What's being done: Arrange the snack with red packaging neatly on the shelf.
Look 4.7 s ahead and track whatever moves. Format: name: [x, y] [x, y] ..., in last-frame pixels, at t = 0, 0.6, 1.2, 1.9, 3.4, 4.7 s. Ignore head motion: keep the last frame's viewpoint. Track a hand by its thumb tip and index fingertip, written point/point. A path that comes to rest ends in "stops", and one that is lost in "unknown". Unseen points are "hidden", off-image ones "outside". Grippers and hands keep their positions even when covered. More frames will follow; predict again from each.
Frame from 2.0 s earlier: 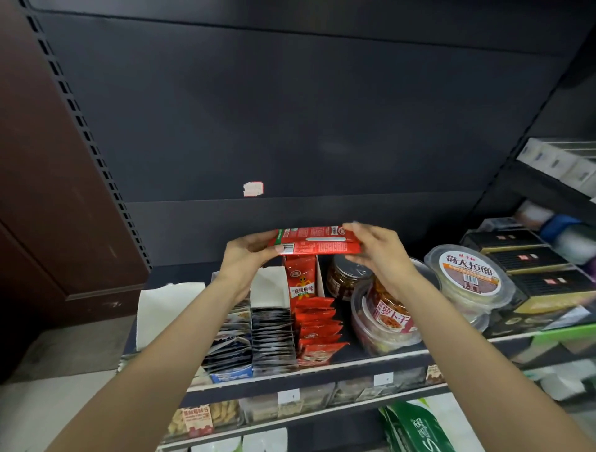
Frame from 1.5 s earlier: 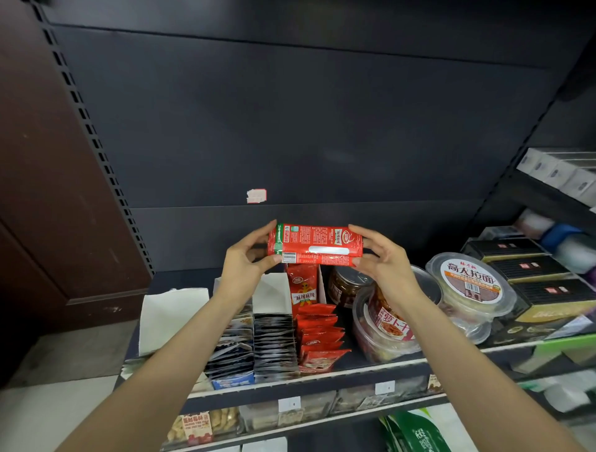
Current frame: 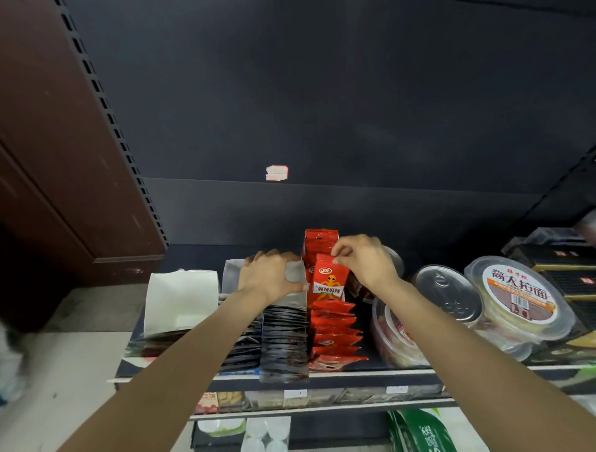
red snack packet: [329, 278] [314, 301] stops
red snack packet: [332, 306] [332, 306] [339, 285] [337, 237] [343, 266] [324, 290]
left hand: [311, 283]/[300, 255] [309, 283]/[299, 254] [302, 285]/[298, 252] [291, 246]/[290, 236] [306, 284]/[300, 250] [302, 290]/[303, 255]
right hand: [332, 258]/[331, 255] [329, 277]/[327, 266] [351, 266]/[346, 260] [384, 230]/[372, 212] [365, 241]/[363, 234] [331, 287]/[327, 274]

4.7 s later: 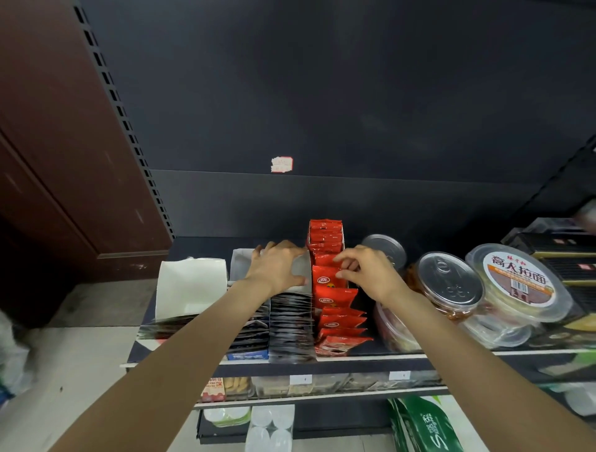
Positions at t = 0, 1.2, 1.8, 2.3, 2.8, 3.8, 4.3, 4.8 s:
red snack packet: [334, 296] [345, 233] [335, 224] [337, 224] [337, 223] [381, 236] [339, 278] [334, 281]
left hand: [307, 277]/[308, 244] [307, 236]/[312, 235] [298, 230]/[298, 226] [306, 234]/[291, 192] [299, 234]/[288, 198] [323, 288]/[324, 285] [320, 299]/[328, 298] [320, 291]/[327, 293]
right hand: [336, 274]/[332, 261] [374, 212]/[369, 215] [374, 214]/[368, 207] [367, 237]/[379, 205] [384, 226]/[379, 199] [396, 218]/[395, 214] [346, 259]/[340, 256] [343, 266]/[336, 262]

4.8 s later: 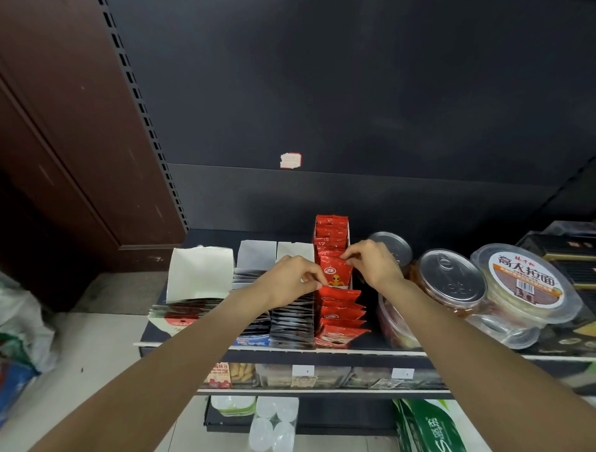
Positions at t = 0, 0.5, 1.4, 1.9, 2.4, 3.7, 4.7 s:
red snack packet: [335, 273] [331, 255] hidden hidden hidden hidden hidden
red snack packet: [339, 294] [334, 272] [317, 213] [318, 205] [320, 215] [305, 241] [329, 273]
red snack packet: [342, 311] [342, 311] [342, 311] [342, 311] [342, 311] [342, 311] [313, 304]
left hand: [322, 282]/[328, 285] [313, 256]/[318, 261] [276, 191]/[281, 194] [270, 191]/[274, 184] [276, 216]/[280, 211] [275, 222]/[272, 219] [319, 257]/[335, 247]
right hand: [347, 260]/[340, 257] [355, 266]/[341, 254] [358, 219]/[351, 235] [359, 225]/[363, 212] [359, 226]/[355, 216] [350, 273]/[348, 263] [357, 299]/[353, 298]

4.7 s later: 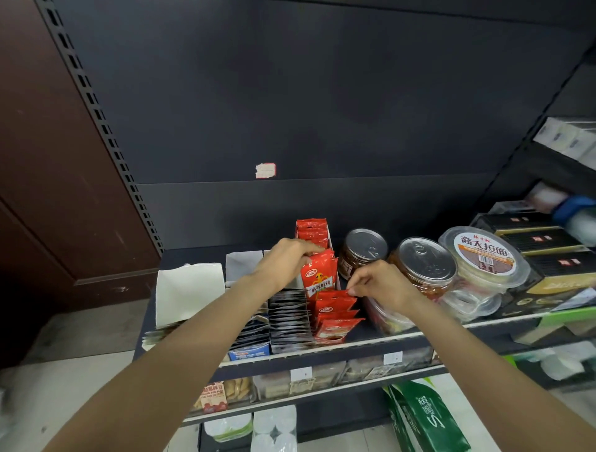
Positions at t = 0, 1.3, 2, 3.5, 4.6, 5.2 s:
red snack packet: [333, 295] [346, 227] [320, 225] [358, 226] [329, 275] [325, 274]
red snack packet: [335, 305] [335, 305] [335, 305] [335, 305] [411, 319] [397, 306]
left hand: [307, 259]/[321, 248] [301, 249]/[311, 240] [271, 226]/[276, 213] [297, 252]/[301, 248] [315, 293]/[320, 291] [315, 287]/[317, 286]
right hand: [348, 293]/[346, 293] [386, 207]/[381, 209] [361, 221]/[358, 217] [388, 211]/[388, 212] [336, 255]/[329, 251] [335, 271]/[326, 265]

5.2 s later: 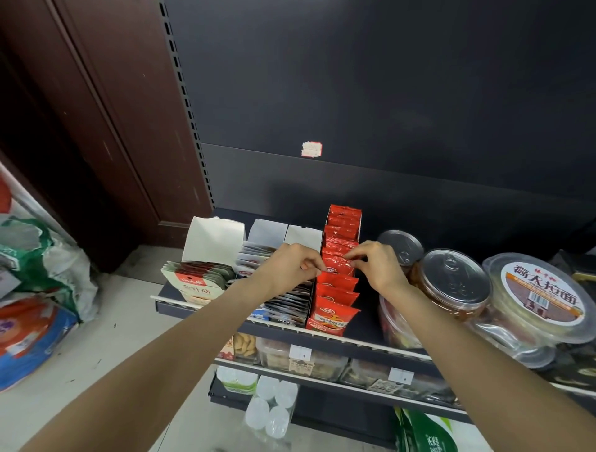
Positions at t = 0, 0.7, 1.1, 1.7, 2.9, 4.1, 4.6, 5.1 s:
red snack packet: [336, 281] [327, 225] [329, 213] [342, 218] [295, 217] [332, 272] [326, 277] [326, 277]
red snack packet: [336, 295] [336, 295] [336, 295] [336, 295] [325, 279] [334, 289] [332, 285] [356, 238]
left hand: [320, 269]/[324, 269] [296, 203]/[301, 202] [282, 186]/[297, 182] [297, 212]/[294, 183] [271, 198]/[269, 203] [328, 263]/[346, 257] [321, 262]/[339, 253] [325, 250]/[338, 245]
right hand: [351, 262]/[344, 255] [355, 223]/[349, 235] [366, 233]/[360, 224] [387, 227]/[394, 199] [340, 268]/[338, 262] [354, 287]/[350, 284] [353, 279]/[349, 275] [404, 226]/[399, 225]

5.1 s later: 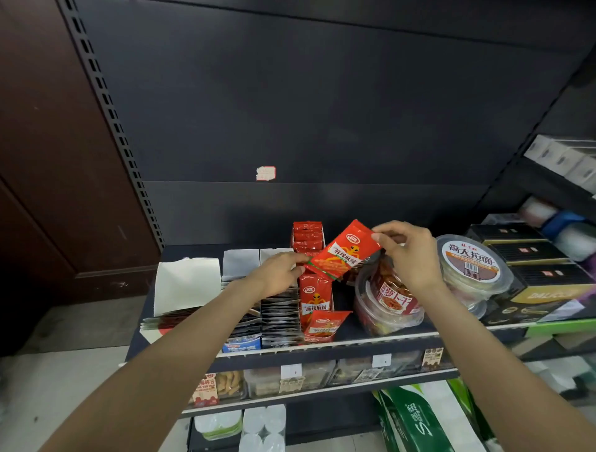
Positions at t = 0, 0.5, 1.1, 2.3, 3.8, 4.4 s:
red snack packet: [344, 251] [333, 227] [329, 236] [335, 287] [332, 322] [332, 322]
red snack packet: [325, 325] [325, 325] [325, 325] [324, 325] [311, 249] [313, 237]
left hand: [306, 266]/[314, 259] [281, 215]/[287, 225] [286, 245]/[285, 209] [318, 312]/[322, 297] [278, 230]/[283, 230] [268, 244]/[263, 216]
right hand: [375, 232]/[371, 232] [380, 226]/[372, 223] [364, 239]/[369, 212] [347, 267]/[339, 263] [336, 256]/[331, 275] [355, 240]/[360, 207]

